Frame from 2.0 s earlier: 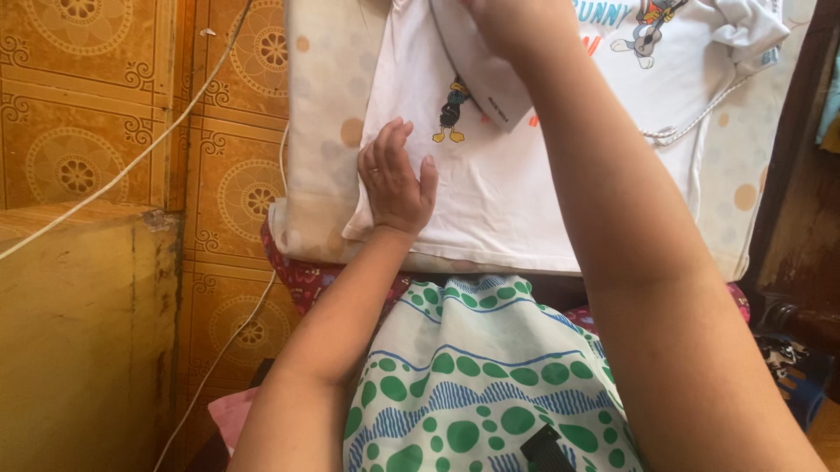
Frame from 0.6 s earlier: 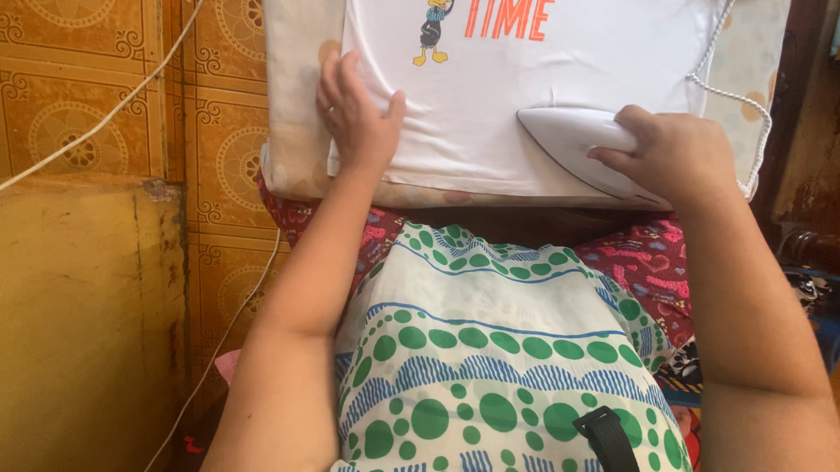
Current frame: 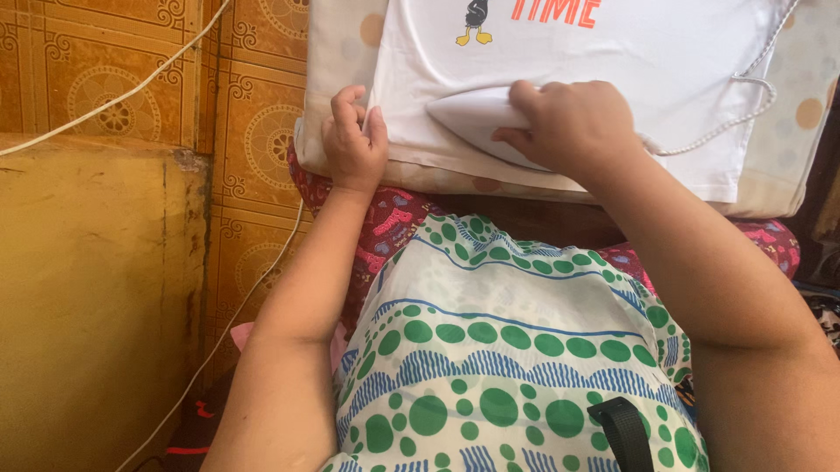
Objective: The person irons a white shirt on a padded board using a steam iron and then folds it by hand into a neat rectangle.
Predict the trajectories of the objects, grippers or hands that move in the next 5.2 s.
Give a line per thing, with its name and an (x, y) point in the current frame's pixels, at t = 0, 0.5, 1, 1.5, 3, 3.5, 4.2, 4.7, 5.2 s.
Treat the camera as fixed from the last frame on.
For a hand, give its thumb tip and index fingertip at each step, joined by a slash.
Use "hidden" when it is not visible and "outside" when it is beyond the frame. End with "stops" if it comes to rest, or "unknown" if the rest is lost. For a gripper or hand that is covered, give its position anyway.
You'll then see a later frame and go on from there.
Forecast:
white electric iron: (518, 127) (486, 35) (475, 81) (464, 130) (503, 154) (488, 164) (478, 153) (453, 129) (441, 22)
left hand: (376, 112)/(361, 90) (374, 114)/(357, 92) (367, 116)/(344, 94) (332, 115)/(322, 89) (304, 111)/(312, 90) (305, 113)/(312, 90) (337, 108)/(325, 92) (364, 120)/(344, 92) (368, 123)/(348, 93)
right hand: (498, 133)/(534, 107) (457, 19)/outside unknown

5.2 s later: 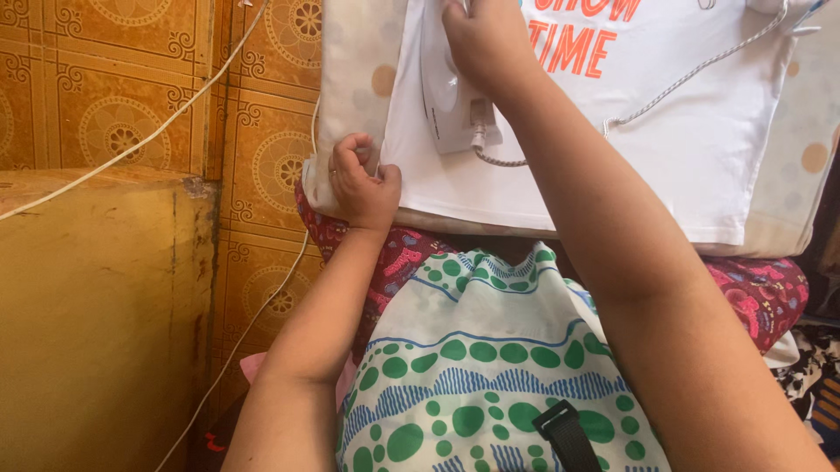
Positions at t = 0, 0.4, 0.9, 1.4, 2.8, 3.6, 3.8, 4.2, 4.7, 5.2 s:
white electric iron: (459, 76) (448, 144) (451, 88) (464, 182) (575, 162) (767, 101) (764, 103) (659, 227) (832, 187) (830, 162)
left hand: (384, 167)/(366, 140) (372, 168)/(365, 140) (355, 164)/(338, 135) (349, 167)/(328, 135) (473, 158)/(470, 133) (475, 159)/(473, 133) (474, 158)/(472, 132) stops
right hand: (455, 12)/(463, 2) (435, 134)/(418, 79) (442, 45)/(436, 5) (442, 178)/(410, 134) (559, 162)/(534, 118) (796, 54)/(800, 32) (788, 53)/(771, 80) (645, 240)/(618, 199) (839, 176)/outside outside

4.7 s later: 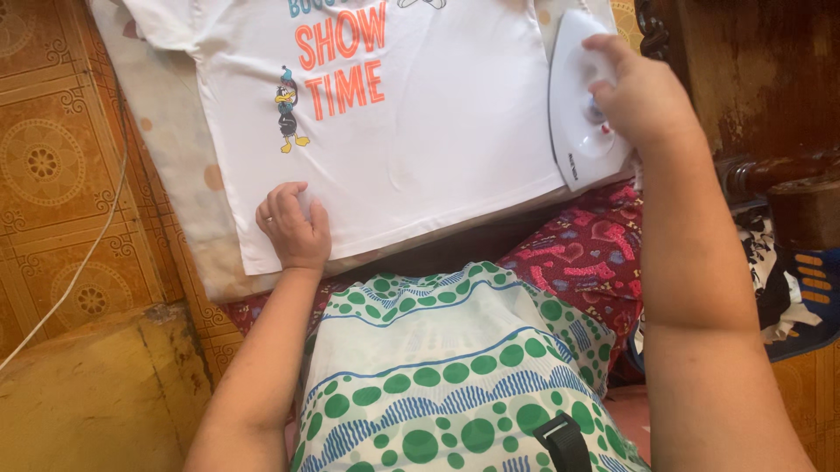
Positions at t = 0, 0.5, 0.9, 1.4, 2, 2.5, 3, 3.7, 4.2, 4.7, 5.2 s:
white electric iron: (595, 105) (604, 79) (612, 79) (604, 83) stops
white cartoon-print T-shirt: (381, 98) (381, 98) (381, 98) (381, 98) (349, 95) (351, 98) (360, 141) (386, 210) (406, 159) (315, 32) (357, 92)
left hand: (318, 204)/(304, 187) (319, 204)/(305, 186) (320, 201)/(305, 183) (318, 203)/(303, 185) (378, 196)/(366, 183) (408, 236)/(410, 223) (455, 291)/(440, 273) (304, 341)/(319, 291) (107, 205)/(130, 154) outside (272, 247)/(276, 238)
right hand: (592, 94)/(584, 48) (601, 64)/(609, 35) (588, 74)/(619, 34) (510, 172)/(527, 120) (449, 207)/(443, 193) (454, 239)/(447, 220) (438, 244)/(433, 207) (513, 214)/(515, 198) (651, 82)/(660, 44) outside (552, 173)/(541, 169)

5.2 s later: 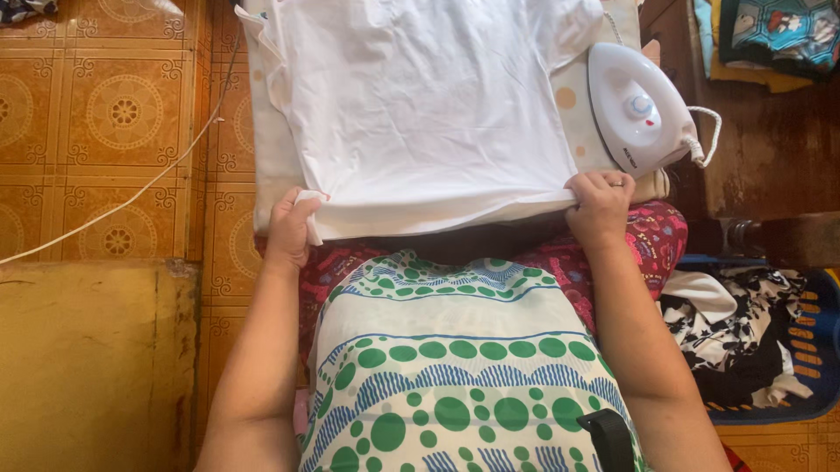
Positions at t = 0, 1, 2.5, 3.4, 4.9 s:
white electric iron: (637, 108) (637, 108) (642, 128) (641, 120) (546, 59)
white cartoon-print T-shirt: (427, 92) (388, 114) (390, 110) (377, 108) (384, 106)
left hand: (315, 203)/(321, 196) (387, 168)/(373, 143) (553, 138)/(568, 102) (584, 64)/(576, 63) (479, 151)/(481, 117)
right hand: (578, 197)/(569, 190) (641, 98)/(657, 74) (647, 110)/(675, 76) (642, 103)/(667, 76) (547, 35)/outside

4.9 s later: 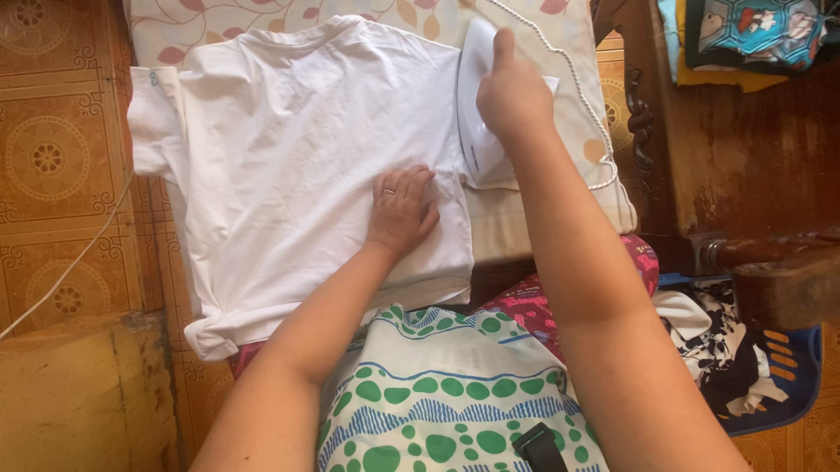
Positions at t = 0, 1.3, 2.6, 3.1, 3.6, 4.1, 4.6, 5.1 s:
white electric iron: (492, 105) (500, 148) (530, 193) (498, 75) outside (513, 16) stops
white cartoon-print T-shirt: (322, 170) (322, 170) (322, 170) (322, 170) (322, 170) (335, 176) (359, 176) (394, 165)
left hand: (433, 207)/(430, 173) (429, 203)/(429, 174) (428, 201)/(428, 172) (430, 202)/(429, 171) (431, 205)/(430, 177) (436, 206)/(435, 179) (285, 248)/(243, 221) (279, 269)/(253, 243)
right hand: (491, 77)/(508, 36) (501, 131)/(510, 100) (532, 192)/(546, 170) (505, 67)/(513, 35) (483, 23)/outside (489, 173)/(486, 135) (559, 124)/(572, 68) (538, 208)/(572, 165)

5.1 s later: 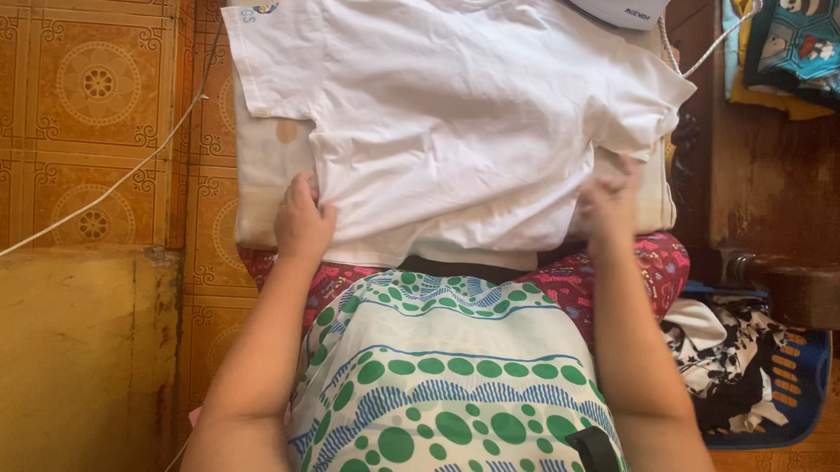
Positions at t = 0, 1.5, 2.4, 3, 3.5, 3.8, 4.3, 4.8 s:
white electric iron: (619, 9) (619, 9) (579, 74) (546, 46) (549, 145) (579, 82) (580, 120) (582, 53)
left hand: (330, 203)/(311, 173) (416, 159)/(413, 141) stops
right hand: (587, 186)/(627, 149) (586, 48)/(601, 18) (582, 95)/(584, 43) (547, 35)/outside (546, 157)/(543, 117) (585, 81)/(595, 40) (583, 122)/(599, 80) (601, 33)/outside

